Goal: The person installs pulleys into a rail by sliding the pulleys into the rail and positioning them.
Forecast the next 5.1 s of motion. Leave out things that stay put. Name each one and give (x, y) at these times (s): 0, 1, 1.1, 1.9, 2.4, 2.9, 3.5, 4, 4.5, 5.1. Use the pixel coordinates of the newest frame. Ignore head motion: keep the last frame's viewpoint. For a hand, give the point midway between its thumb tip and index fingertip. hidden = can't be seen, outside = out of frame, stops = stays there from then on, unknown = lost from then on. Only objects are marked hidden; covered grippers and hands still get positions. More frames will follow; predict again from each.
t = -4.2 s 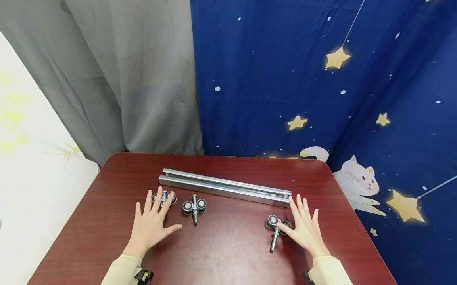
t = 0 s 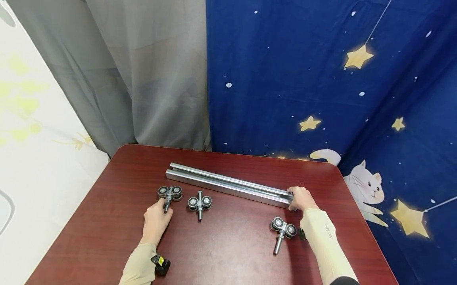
four-wheel metal pulley with bolt: (169, 195) (174, 196) (174, 196) (175, 196) (175, 196) (173, 195) (167, 194) (162, 188) (156, 181) (155, 177)
left hand: (163, 207) (165, 188) (165, 188) (164, 188) (164, 188) (163, 186) (156, 183) (151, 176) (145, 171) (143, 166)

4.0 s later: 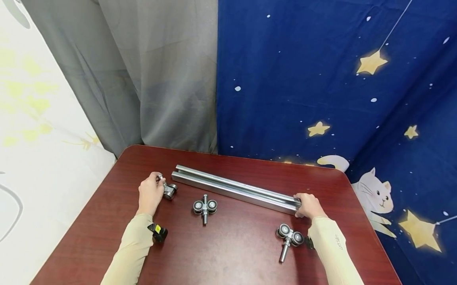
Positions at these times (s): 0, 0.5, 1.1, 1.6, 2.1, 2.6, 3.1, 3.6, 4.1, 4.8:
four-wheel metal pulley with bolt: (168, 190) (162, 184) (161, 179) (162, 172) (164, 170) (168, 169) (169, 169) (172, 169) (173, 169) (178, 169)
left hand: (157, 178) (151, 173) (149, 168) (150, 160) (153, 158) (158, 156) (161, 159) (165, 159) (166, 160) (172, 162)

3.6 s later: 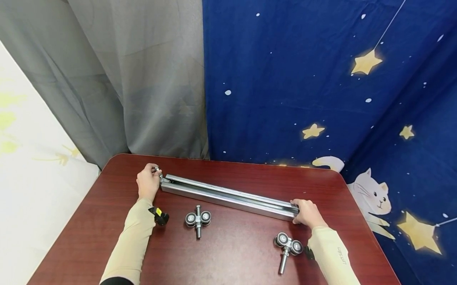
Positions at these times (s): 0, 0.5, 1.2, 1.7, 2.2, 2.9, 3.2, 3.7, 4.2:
four-wheel metal pulley with bolt: (162, 178) (163, 178) (168, 179) (174, 178) (179, 180) stops
left hand: (153, 169) (154, 170) (161, 171) (168, 173) (174, 175) (174, 177) (173, 181) (171, 185) (171, 184)
right hand: (289, 213) (289, 213) (289, 213) (289, 213) (289, 213) (289, 214) (289, 214) (289, 214) (280, 210)

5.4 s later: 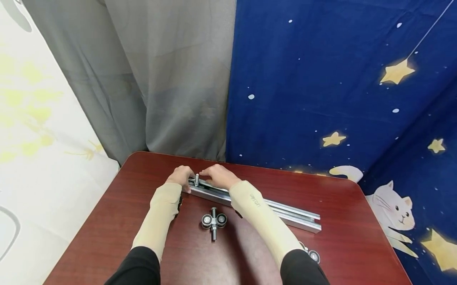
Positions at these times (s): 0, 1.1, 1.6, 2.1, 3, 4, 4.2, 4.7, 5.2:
four-wheel metal pulley with bolt: (196, 182) (196, 182) (200, 184) (206, 186) (216, 189) (229, 192) (232, 193) (240, 196) (248, 199)
right hand: (198, 178) (193, 178) (199, 179) (204, 181) (215, 184) (232, 187) (235, 188) (244, 191) (253, 194)

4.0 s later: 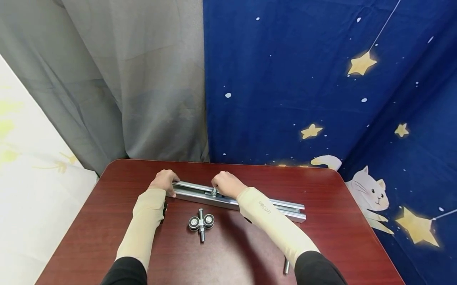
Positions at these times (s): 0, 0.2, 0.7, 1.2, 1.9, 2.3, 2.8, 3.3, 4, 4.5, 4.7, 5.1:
four-wheel metal pulley with bolt: (214, 192) (217, 193) (226, 195) (234, 196) (248, 199) (253, 200) (263, 202) (274, 204) (286, 206) (293, 205) stops
right hand: (216, 186) (220, 187) (228, 189) (238, 191) (251, 194) (257, 196) (267, 197) (278, 199) (292, 201) (298, 202) stops

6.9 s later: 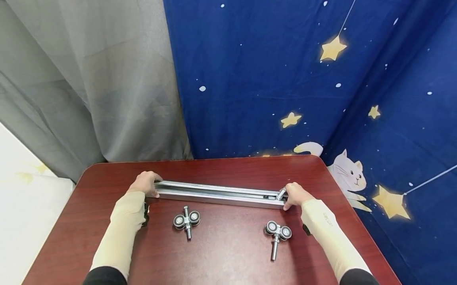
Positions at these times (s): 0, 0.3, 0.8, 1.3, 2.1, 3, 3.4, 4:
left hand: (155, 189) (155, 188) (178, 198) (186, 236) (185, 233) (181, 209) stops

